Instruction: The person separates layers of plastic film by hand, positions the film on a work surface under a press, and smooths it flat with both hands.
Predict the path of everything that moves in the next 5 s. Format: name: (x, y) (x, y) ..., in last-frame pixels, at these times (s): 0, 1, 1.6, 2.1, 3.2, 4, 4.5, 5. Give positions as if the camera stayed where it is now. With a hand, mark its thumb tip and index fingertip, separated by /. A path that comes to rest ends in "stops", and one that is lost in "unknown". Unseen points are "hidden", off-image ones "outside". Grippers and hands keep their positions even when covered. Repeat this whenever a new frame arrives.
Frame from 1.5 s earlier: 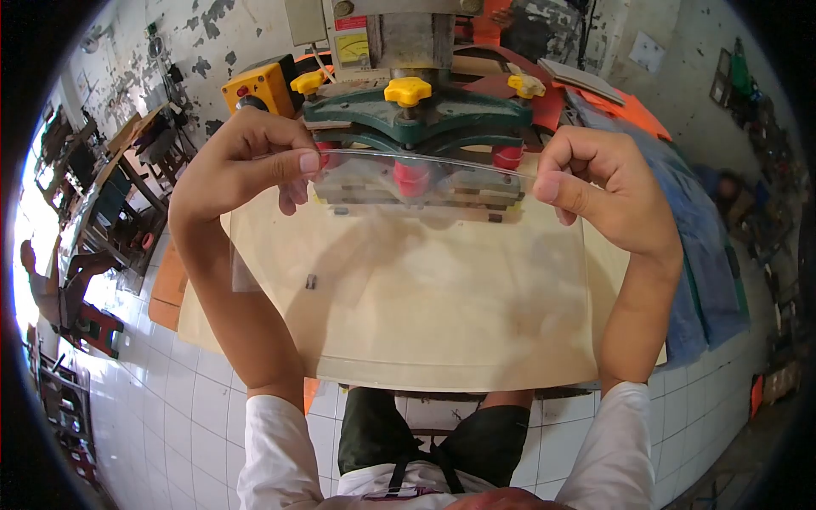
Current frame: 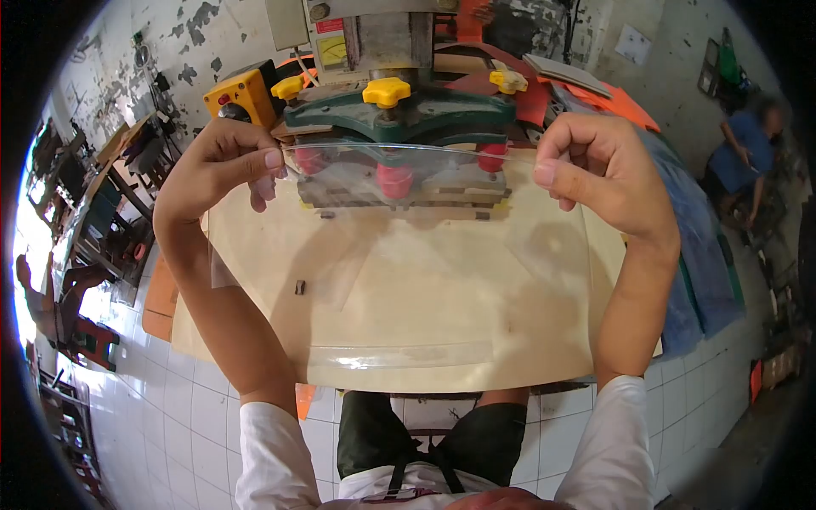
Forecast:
clear plastic film sheet: (402, 255) (423, 252) (430, 265) (433, 264) (428, 258) (429, 253) (475, 211) (516, 201)
left hand: (278, 159)/(274, 173) (325, 162)/(315, 180) (430, 187)/(409, 184) (388, 208)/(364, 201) (374, 208)/(349, 203) (358, 191)/(342, 186) (399, 230)/(422, 53) (418, 141)/(493, 51)
right hand: (538, 173)/(544, 176) (592, 138)/(587, 140) (505, 174)/(504, 158) (568, 151)/(569, 176) (564, 153)/(565, 179) (539, 153)/(541, 176) (601, 117)/(599, 144) (673, 120)/(658, 157)

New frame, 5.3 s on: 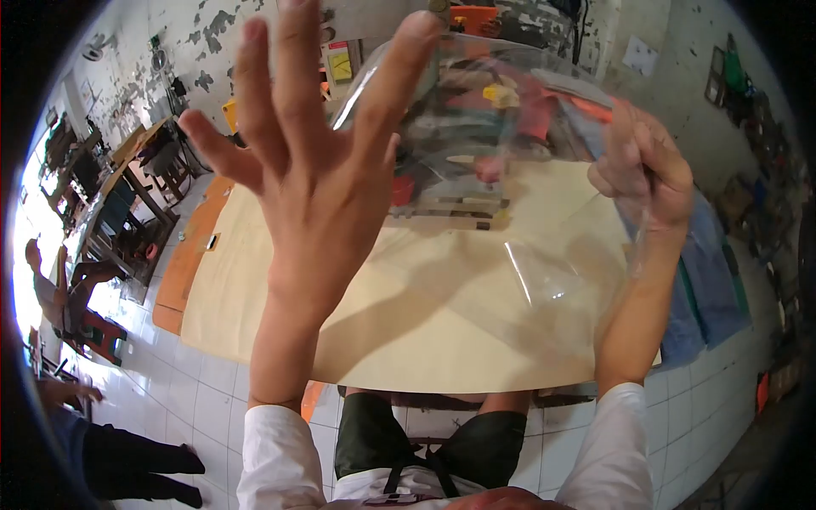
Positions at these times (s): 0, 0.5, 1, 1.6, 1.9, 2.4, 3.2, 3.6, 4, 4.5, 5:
clear plastic film sheet: (491, 198) (480, 244) (451, 311) (385, 333) (409, 340) (344, 356) (341, 425) (381, 439) (413, 342) (414, 312) (414, 312)
left hand: (377, 134)/(403, 41) (371, 192)/(396, 190) (359, 228)/(375, 212) (241, 267)/(247, 256) (258, 285)/(264, 278) (216, 274)/(204, 251) (183, 333)/(161, 326) (202, 354)/(185, 351) (271, 272)/(269, 270) outside outside
right hand: (650, 125)/(636, 162) (570, 134)/(562, 155) (493, 235)/(479, 197) (513, 245)/(512, 242) (588, 211)/(586, 211) (669, 233)/(692, 236) (686, 348)/(704, 344) (694, 339)/(697, 341) (586, 274)/(597, 275) (564, 265)/(577, 264) (563, 266)/(576, 265)

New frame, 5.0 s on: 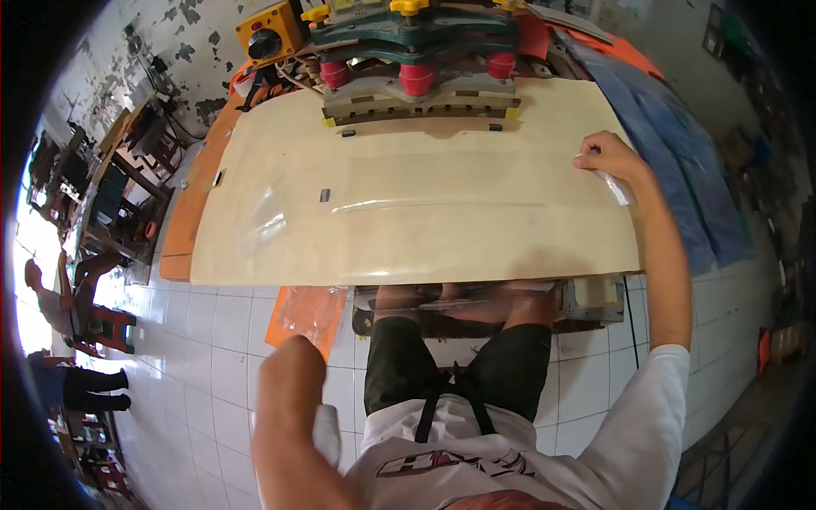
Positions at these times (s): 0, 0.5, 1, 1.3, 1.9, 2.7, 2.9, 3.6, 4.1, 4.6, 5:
clear plastic film sheet: (433, 217) (432, 219) (429, 218) (417, 221) (389, 208) (382, 213) (375, 211) (376, 211) (378, 211) (435, 209) (452, 216)
left hand: outside (580, 482)/(589, 479) (595, 486)/(620, 472) (413, 225)/(398, 185) (409, 223)/(394, 189) (383, 236)/(346, 191) (387, 238)/(337, 188) (416, 272)/(389, 217) (409, 259)/(375, 208) (431, 245)/(403, 191) unknown
right hand: (578, 165)/(590, 165) (575, 163)/(588, 165) (578, 164)/(588, 164) (580, 161)/(591, 152) (416, 182)/(410, 142) (418, 243)/(407, 187) (417, 247)/(407, 187) (416, 249)/(404, 186) (417, 246)/(405, 186) (437, 231)/(429, 182) (521, 204)/(507, 165)

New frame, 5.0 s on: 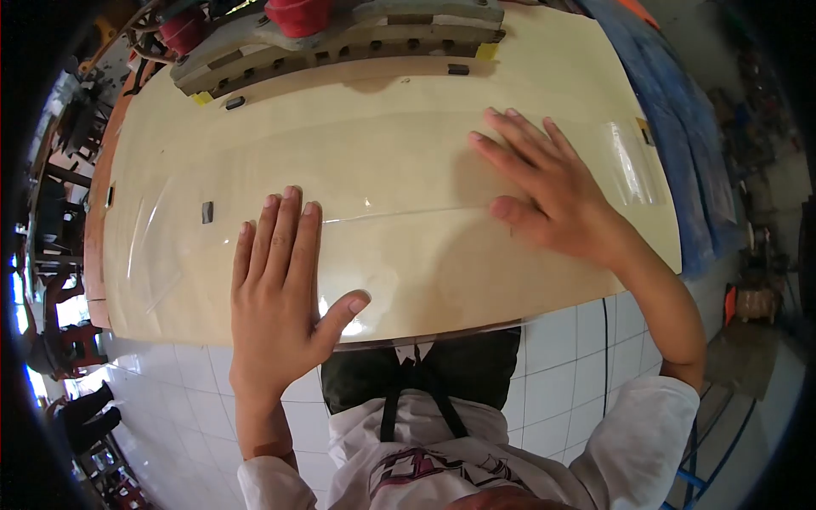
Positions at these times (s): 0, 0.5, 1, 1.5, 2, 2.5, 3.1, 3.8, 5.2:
clear plastic film sheet: (389, 227) (358, 237) (316, 244) (323, 232) (339, 189) (323, 190) (298, 193) (292, 196) (293, 198)
right hand: (498, 203)/(480, 139) (515, 207)/(499, 144) (520, 203)/(503, 145) (537, 168)/(536, 119) (525, 137)/(525, 93) (518, 122)/(518, 80) (513, 113)/(514, 70) (517, 118)/(523, 78) (523, 118)/(529, 78)

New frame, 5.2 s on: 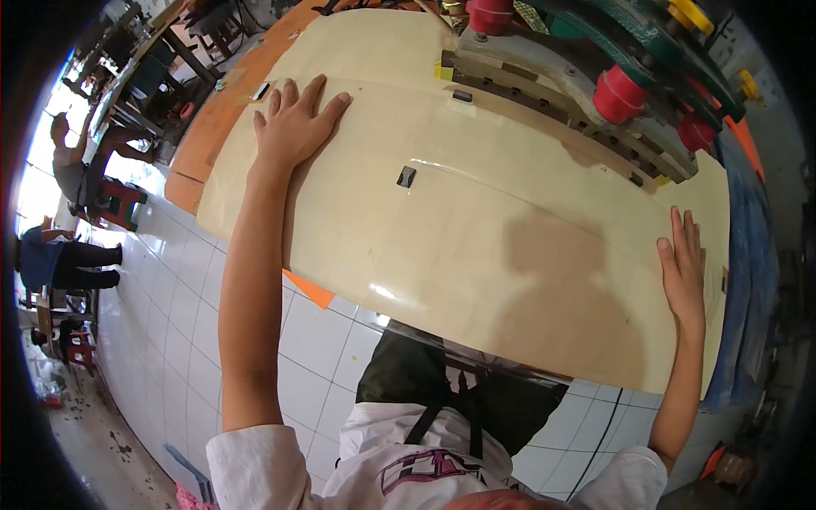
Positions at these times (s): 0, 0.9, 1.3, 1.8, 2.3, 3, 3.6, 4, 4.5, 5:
clear plastic film sheet: (485, 210) (487, 211) (488, 211) (511, 220) (488, 209) (481, 220) (522, 212) (520, 230) (538, 218) (504, 210)

